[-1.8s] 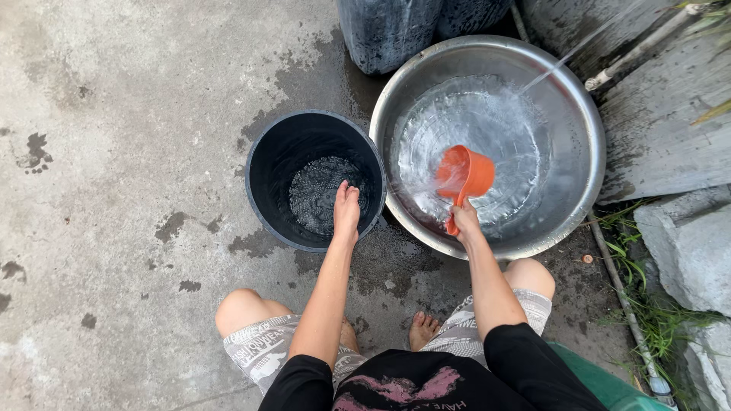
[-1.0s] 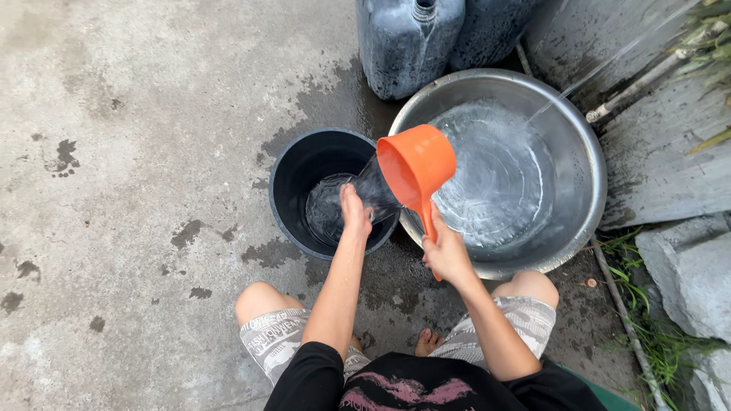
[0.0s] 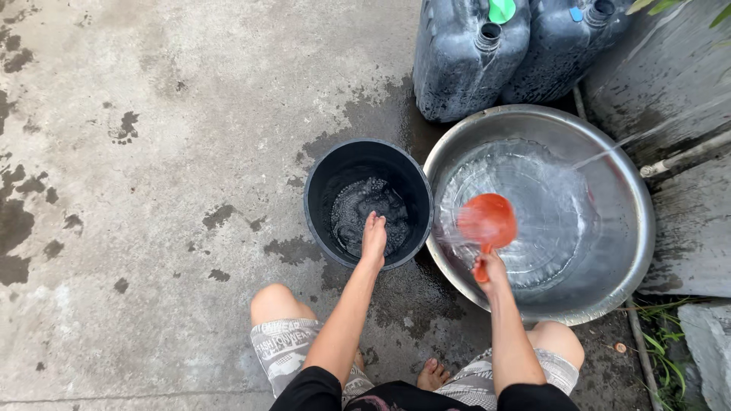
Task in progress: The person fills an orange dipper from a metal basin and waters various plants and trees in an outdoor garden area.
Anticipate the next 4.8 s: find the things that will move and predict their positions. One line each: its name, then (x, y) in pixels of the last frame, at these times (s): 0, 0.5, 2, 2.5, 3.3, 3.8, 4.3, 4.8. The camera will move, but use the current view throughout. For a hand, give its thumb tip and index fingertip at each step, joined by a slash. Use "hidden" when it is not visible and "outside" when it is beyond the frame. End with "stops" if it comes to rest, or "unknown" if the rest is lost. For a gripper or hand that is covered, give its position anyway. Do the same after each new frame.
orange plastic dipper: (487, 223) (495, 204) (488, 216) (448, 184) (535, 214) (491, 212) (455, 188) (598, 223)
left hand: (382, 217)/(375, 210) (394, 207)/(391, 201) (382, 210)/(380, 204) (388, 196)/(381, 190) (401, 220)/(389, 210) (394, 212)/(385, 202) (396, 195)/(393, 190) (389, 210)/(379, 205)
right hand: (478, 250)/(482, 240) (493, 269)/(497, 237) (487, 257)/(486, 246) (446, 256)/(462, 217) (513, 244)/(513, 248) (489, 259)/(489, 251) (458, 267)/(474, 232) (556, 252)/(593, 241)

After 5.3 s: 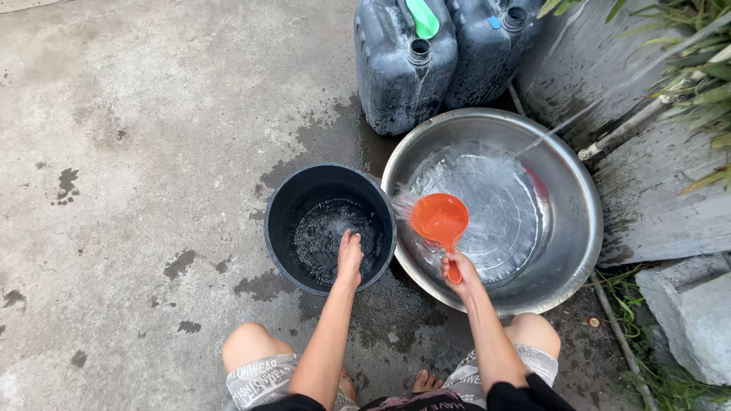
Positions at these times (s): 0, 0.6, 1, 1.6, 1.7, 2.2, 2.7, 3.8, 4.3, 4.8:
orange plastic dipper: (440, 221) (423, 201) (462, 189) (441, 215) (438, 218) (436, 216) (467, 196) (436, 200) (405, 208) (513, 206)
left hand: (357, 235)/(349, 229) (358, 214)/(361, 209) (354, 226)/(350, 223) (365, 236)/(356, 228) (363, 234)/(355, 226) (366, 221)/(361, 218) (358, 227)/(346, 225) (359, 222)/(355, 217) (354, 227)/(349, 226) (368, 238)/(359, 231)
right hand: (444, 249)/(445, 242) (433, 272)/(442, 235) (465, 254)/(476, 227) (441, 244)/(440, 236) (443, 248)/(442, 243) (443, 281)/(452, 245) (468, 267)/(479, 233) (446, 259)/(450, 229) (426, 284)/(433, 248) (490, 238)/(502, 226)

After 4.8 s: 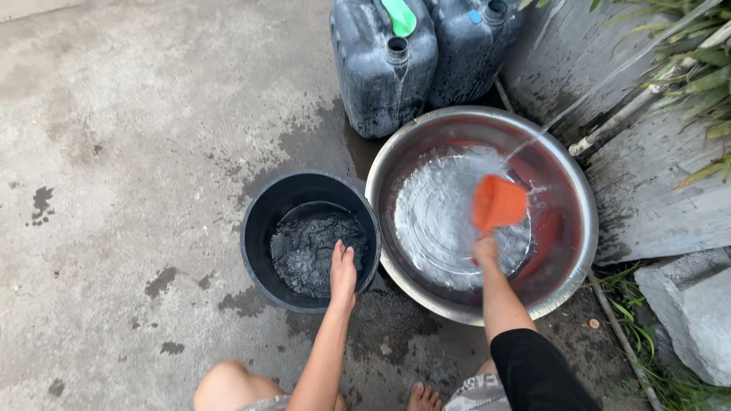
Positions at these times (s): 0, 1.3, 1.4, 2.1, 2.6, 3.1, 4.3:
orange plastic dipper: (499, 204) (370, 213) (388, 208) (424, 202) (429, 219) (364, 214) (426, 208)
left hand: (348, 248)/(340, 239) (332, 236)/(326, 234) (335, 238)/(328, 236) (338, 245)/(332, 239) (344, 240)/(342, 233) (332, 237)/(327, 234) (353, 247)/(336, 233)
right hand: (477, 239)/(489, 226) (402, 294)/(404, 253) (415, 287)/(418, 251) (423, 239)/(428, 219) (445, 280)/(447, 253) (398, 299)/(398, 257) (438, 266)/(436, 252)

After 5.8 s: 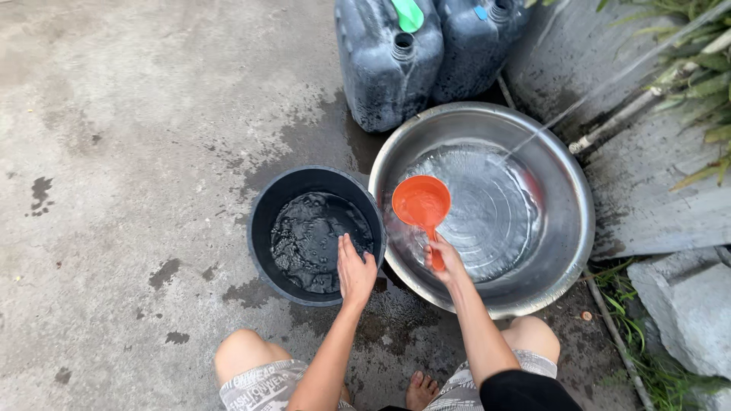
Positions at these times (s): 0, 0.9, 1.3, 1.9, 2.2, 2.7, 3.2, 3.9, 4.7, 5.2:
orange plastic dipper: (421, 204) (409, 202) (518, 208) (427, 214) (414, 213) (457, 212) (447, 232) (383, 216) (478, 189) (418, 214)
right hand: (430, 241)/(427, 228) (426, 283)/(432, 248) (488, 232)/(497, 221) (437, 260)/(432, 247) (427, 282)/(432, 244) (455, 280)/(467, 251) (427, 258)/(430, 253) (411, 292)/(412, 250) (470, 232)/(482, 217) (428, 262)/(424, 245)

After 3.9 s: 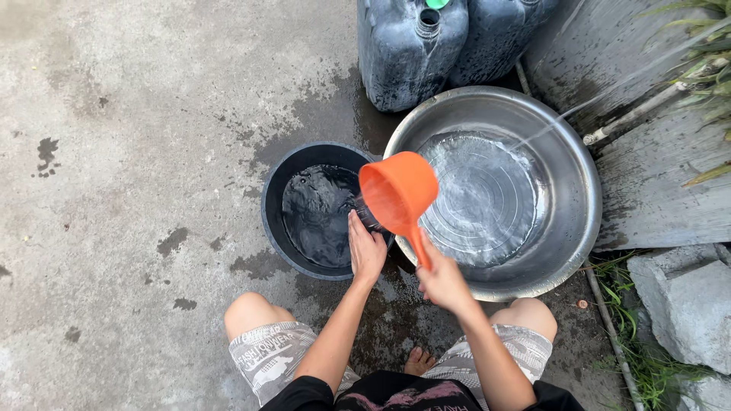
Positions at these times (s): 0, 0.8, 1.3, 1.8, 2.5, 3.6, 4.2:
orange plastic dipper: (399, 195) (489, 173) (431, 196) (393, 189) (480, 173) (340, 210) (345, 202)
left hand: (372, 232)/(351, 212) (376, 231)/(355, 212) (373, 232)/(353, 212) (375, 233)/(353, 211) (360, 245)/(349, 226) (276, 247)/(287, 243) (268, 227)/(262, 223)
right hand: (423, 270)/(425, 231) (478, 216)/(490, 202) (438, 243)/(434, 226) (417, 267)/(418, 226) (467, 212)/(479, 195) (375, 267)/(372, 232) (375, 259)/(373, 227)

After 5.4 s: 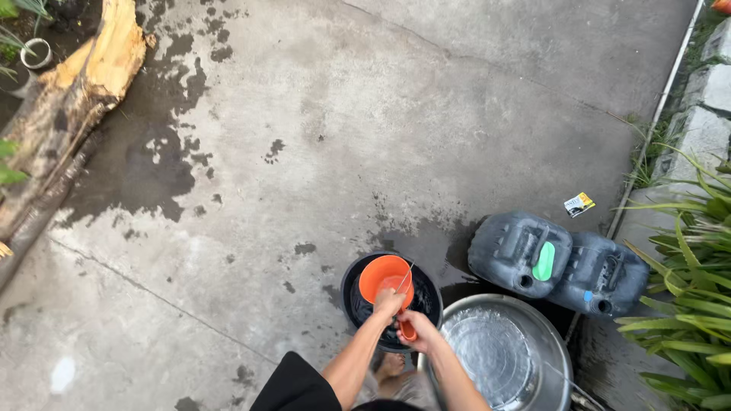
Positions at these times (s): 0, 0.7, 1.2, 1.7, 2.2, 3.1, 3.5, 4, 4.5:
orange plastic dipper: (387, 283) (399, 94) outside outside outside outside outside outside outside
black plastic bucket: (392, 301) (391, 72) outside outside outside outside outside stops
left hand: (406, 295)/(402, 297) (397, 88)/(394, 87) outside outside outside outside outside outside outside
right hand: (396, 315)/(394, 316) (430, 103)/(419, 107) outside outside outside outside outside outside outside

